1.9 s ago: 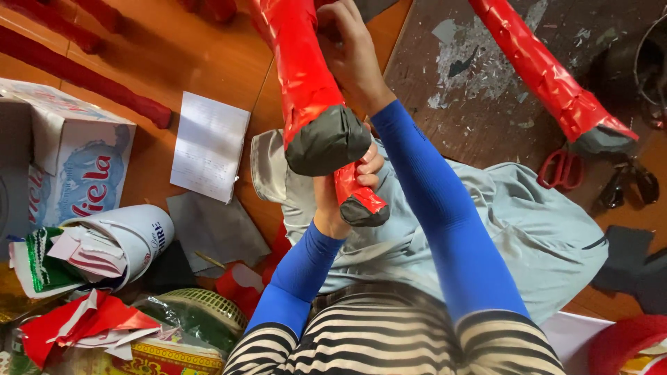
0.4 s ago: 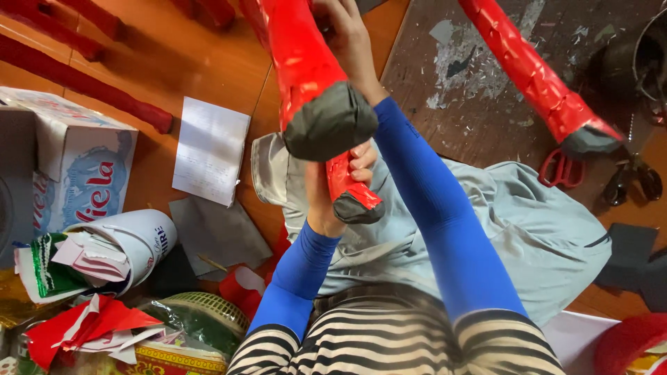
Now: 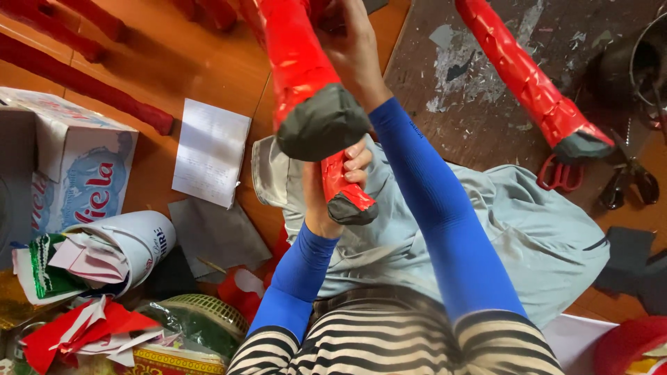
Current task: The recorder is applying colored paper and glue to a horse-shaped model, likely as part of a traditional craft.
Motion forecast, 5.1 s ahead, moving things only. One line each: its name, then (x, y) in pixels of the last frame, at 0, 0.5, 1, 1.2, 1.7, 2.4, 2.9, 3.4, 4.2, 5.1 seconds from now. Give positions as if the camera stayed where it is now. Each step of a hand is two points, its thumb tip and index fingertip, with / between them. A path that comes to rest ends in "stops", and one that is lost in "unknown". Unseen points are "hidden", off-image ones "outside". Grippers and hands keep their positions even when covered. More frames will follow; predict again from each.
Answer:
red paper horse model: (302, 47) (324, 17) outside outside outside outside outside (364, 23) outside (383, 9)
left hand: (317, 140)/(345, 138) (320, 118)/(363, 120) (385, 107)/(434, 103) (406, 81)/(436, 70) (475, 71)/(468, 52) (355, 58)/(319, 26) (333, 108)/(301, 78) (332, 120)/(305, 90) (323, 114)/(314, 101) (331, 117)/(322, 102)
right hand: (313, 28)/(324, 3) (405, 98)/(397, 92) (453, 205)/(445, 129) (456, 169)/(452, 110) (471, 191)/(464, 133) (462, 210)/(494, 182) (463, 137)/(481, 122) (537, 127)/(559, 106) (658, 107)/outside (646, 107)/(666, 88)

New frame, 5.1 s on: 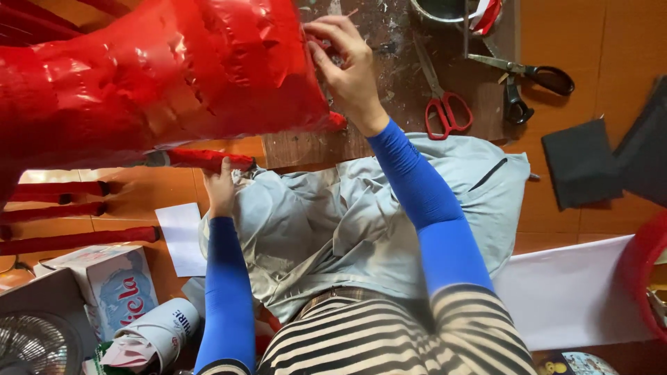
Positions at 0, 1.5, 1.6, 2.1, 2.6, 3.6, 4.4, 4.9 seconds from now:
red paper horse model: (156, 78) (294, 38) (298, 35) (257, 33) (262, 40) (278, 109) (242, 82) (242, 82)
red paper strip with pale back: (641, 261) (641, 261) (641, 261) (641, 261) (641, 261) (641, 261) (641, 261) outside
left hand: (226, 157)/(218, 150) (250, 142)/(229, 130) (250, 140)/(230, 129) (251, 148)/(232, 139) (247, 148)/(226, 137) (253, 161)/(229, 149) (268, 191)/(268, 189) (314, 237)/(324, 234)
right hand: (313, 43)/(306, 28) (339, 109)/(349, 73) (344, 107)/(353, 70) (322, 42)/(325, 19) (345, 52)/(347, 39) (359, 160)/(366, 133) (383, 153)/(388, 140) (659, 222)/outside

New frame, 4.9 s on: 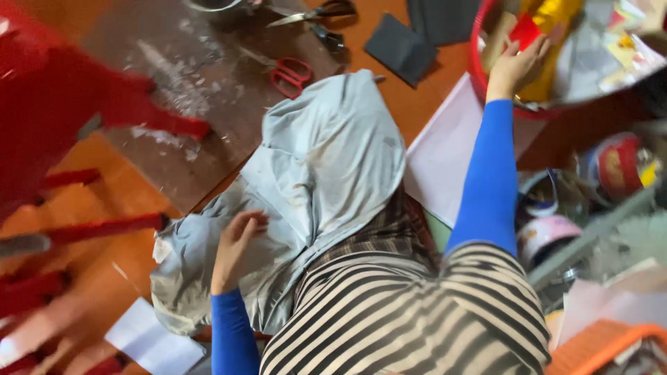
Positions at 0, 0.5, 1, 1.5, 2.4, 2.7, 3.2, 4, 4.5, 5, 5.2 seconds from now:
red paper strip with pale back: (524, 31) (243, 162) (261, 201) (226, 190) (234, 211) (223, 219) (215, 216) (264, 201) (197, 209) (159, 233) (167, 221)
glue brush stick: hidden hidden outside (235, 125) (232, 219) (230, 216) (214, 229) (192, 201) (184, 214) (213, 252) (225, 233)
left hand: (258, 220)/(267, 214) (236, 157)/(249, 146) (237, 186)/(239, 177) (208, 181)/(190, 172) (211, 210)/(185, 199) (208, 217)/(177, 205) (211, 216)/(182, 205) (263, 202)/(258, 183) (201, 212)/(199, 200) (159, 237)/(149, 222) (166, 227)/(158, 214)
right hand: (513, 37)/(539, 28) (289, 195)/(268, 190) outside (311, 123)/(299, 115) (292, 191)/(281, 192) (293, 188)/(282, 190) (286, 190)/(272, 184) (259, 182)/(260, 181) (263, 183)/(251, 172) (276, 195)/(266, 194) (279, 186)/(271, 186)

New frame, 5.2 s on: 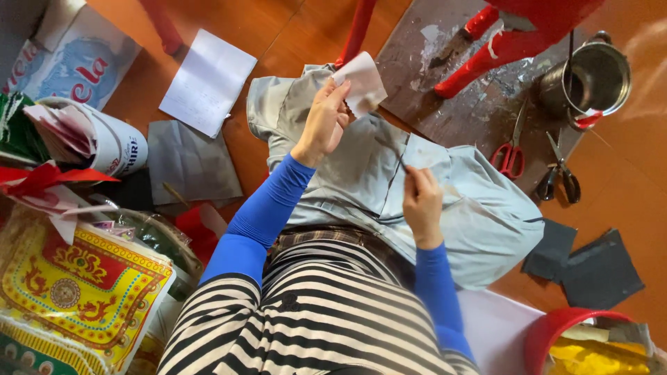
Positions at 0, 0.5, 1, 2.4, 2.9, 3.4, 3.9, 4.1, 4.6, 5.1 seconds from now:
red paper horse model: (532, 19) (532, 19) (532, 19) outside outside outside outside outside outside outside
red paper strip with pale back: (361, 84) (388, 116) (391, 116) hidden outside outside (373, 13) (371, 28) (389, 3) (401, 4)
glue brush stick: (394, 151) (595, 129) (561, 112) stops
left hand: (346, 82)/(356, 71) (371, 103)/(381, 106) (380, 101)/(397, 107) (389, 29)/outside (393, 35)/(382, 12) (394, 40)/(383, 27) (375, 29)/(373, 17) (366, 29)/(366, 23) (386, 31)/(387, 9) (393, 21)/outside
right hand: (407, 176)/(405, 169) (587, 160)/(590, 156) (442, 146)/(434, 141) (411, 26)/(415, 13) (423, 28)/(414, 27) (389, 18)/(395, 7) (394, 33)/(403, 15) (395, 29)/(405, 7) (392, 16)/(409, 5) (415, 9)/(415, 10)

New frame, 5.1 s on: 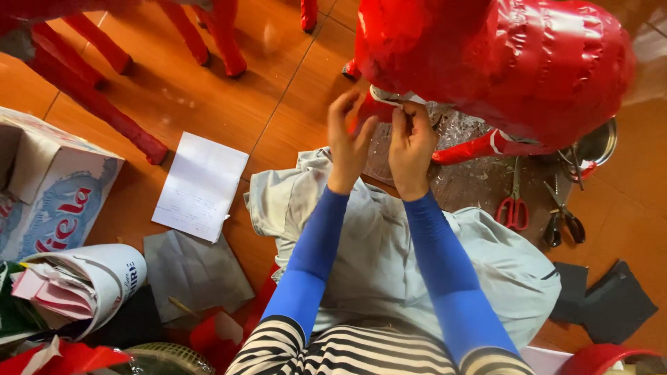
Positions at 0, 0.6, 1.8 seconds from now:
left hand: (374, 118)/(361, 98) (383, 104)/(368, 94) (381, 101)/(369, 92)
right hand: (397, 109)/(397, 108) (396, 128)/(398, 114) (373, 111)/(388, 84)

